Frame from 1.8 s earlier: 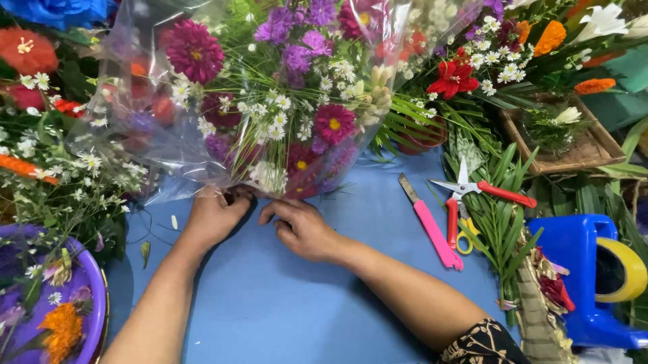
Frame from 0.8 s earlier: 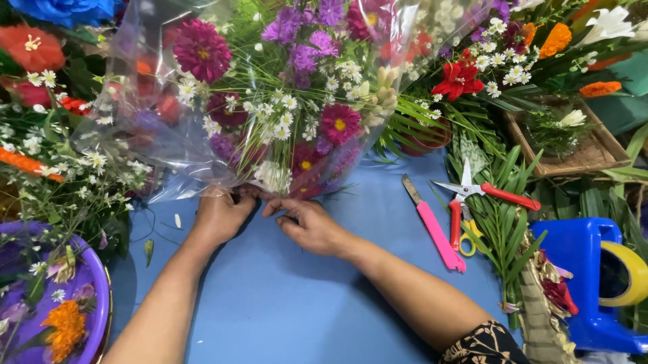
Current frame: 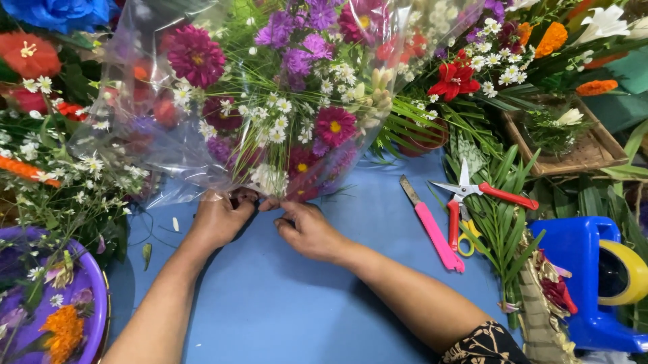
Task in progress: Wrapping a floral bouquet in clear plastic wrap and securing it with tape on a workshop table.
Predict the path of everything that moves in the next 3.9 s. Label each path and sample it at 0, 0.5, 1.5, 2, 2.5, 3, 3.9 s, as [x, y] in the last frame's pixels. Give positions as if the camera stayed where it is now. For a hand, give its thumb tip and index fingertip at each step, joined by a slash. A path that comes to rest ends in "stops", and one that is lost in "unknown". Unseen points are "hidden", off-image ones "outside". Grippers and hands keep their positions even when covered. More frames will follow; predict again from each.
left hand: [251, 200]/[245, 211] [253, 201]/[244, 214] [255, 197]/[251, 205] [251, 197]/[245, 210] [261, 194]/[253, 202] [255, 189]/[250, 201] [254, 178]/[243, 206]
right hand: [270, 221]/[266, 207] [268, 221]/[266, 212] [276, 224]/[258, 198] [281, 227]/[265, 207] stops

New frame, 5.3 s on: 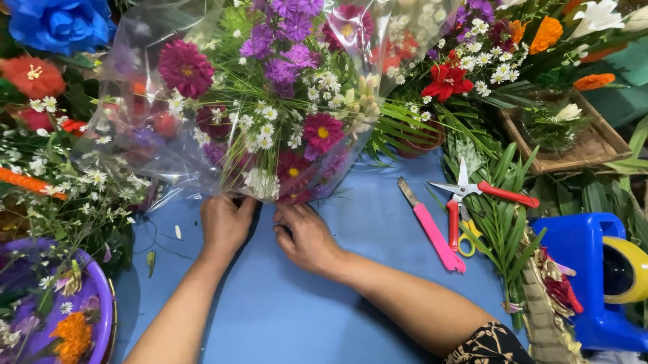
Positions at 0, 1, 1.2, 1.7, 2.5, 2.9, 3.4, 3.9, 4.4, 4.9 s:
left hand: [251, 187]/[241, 217] [253, 185]/[247, 216] [249, 188]/[248, 214] [251, 200]/[250, 200] [188, 188]/[200, 192] [166, 183]/[168, 183] [137, 184]/[127, 179] [151, 182]/[134, 178] [136, 182]/[152, 179] [139, 181]/[161, 182]
right hand: [278, 229]/[274, 207] [273, 230]/[268, 207] [274, 229]/[270, 213] [275, 228]/[275, 222] [277, 228]/[267, 210] [276, 229]/[261, 209] [277, 232]/[263, 216] [278, 233]/[262, 217] [225, 250]/[201, 235] [191, 219]/[176, 194]

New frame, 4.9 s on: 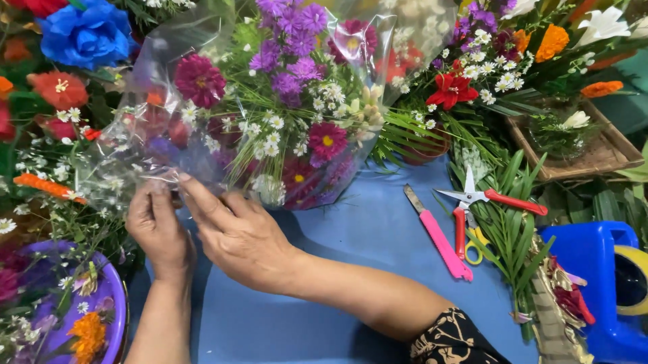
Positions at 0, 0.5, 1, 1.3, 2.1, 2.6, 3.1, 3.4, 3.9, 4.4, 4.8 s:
left hand: [156, 185]/[176, 186] [145, 184]/[160, 176] [150, 186]/[158, 190] [177, 184]/[189, 171] [151, 186]/[146, 178] [95, 209]/[148, 223] [110, 204]/[144, 170] [146, 185]/[157, 171] [204, 184]/[203, 178] [207, 187]/[209, 185] [208, 187]/[209, 187]
right hand: [204, 222]/[190, 197] [200, 235]/[182, 217] [207, 239]/[209, 238] [210, 240]/[205, 235] [229, 231]/[213, 218] [227, 234]/[215, 223] [221, 231]/[212, 222] [219, 228]/[207, 213] [218, 232]/[210, 217] [220, 226]/[211, 201] [222, 222]/[226, 202]

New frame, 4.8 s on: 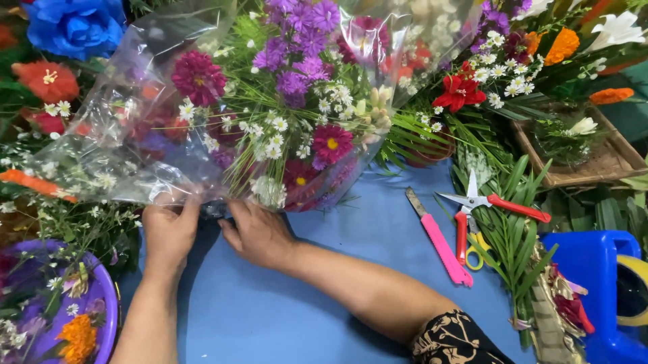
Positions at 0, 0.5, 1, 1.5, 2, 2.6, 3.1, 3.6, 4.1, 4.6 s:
left hand: [204, 188]/[205, 188] [199, 198]/[194, 201] [213, 190]/[213, 197] [197, 188]/[198, 188] [199, 179]/[191, 183] [201, 182]/[198, 177] [203, 184]/[183, 168] [203, 179]/[194, 167] [202, 181]/[190, 166] [204, 183]/[196, 168]
right hand: [218, 223]/[222, 202] [210, 230]/[202, 193] [218, 221]/[228, 210] [218, 228]/[214, 200] [214, 228]/[205, 196] [217, 224]/[212, 194] [218, 225]/[210, 191] [211, 226]/[202, 193] [221, 222]/[215, 197] [223, 225]/[209, 196]

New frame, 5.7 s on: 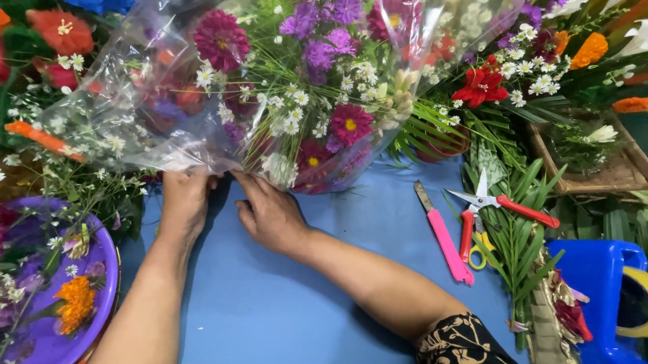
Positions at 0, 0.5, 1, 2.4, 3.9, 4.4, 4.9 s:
left hand: [214, 164]/[215, 162] [227, 152]/[226, 149] [215, 165]/[212, 162] [223, 152]/[217, 139] [219, 163]/[212, 153] [208, 172]/[209, 183] [214, 159]/[213, 150]
right hand: [240, 201]/[231, 168] [242, 199]/[234, 168] [234, 205]/[219, 177] [236, 196]/[233, 177] [235, 195]/[237, 190] stops

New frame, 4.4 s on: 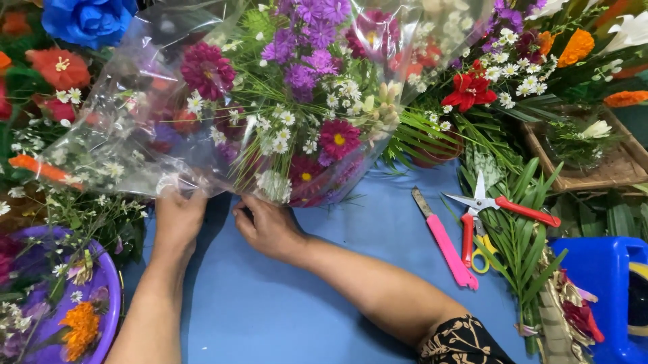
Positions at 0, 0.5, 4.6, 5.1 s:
flower bouquet in clear plastic wrap: [263, 105] [263, 106] [248, 111] [237, 111]
left hand: [204, 191]/[206, 201] [208, 178]/[207, 170] [209, 178]/[208, 170] [194, 173]/[184, 175]

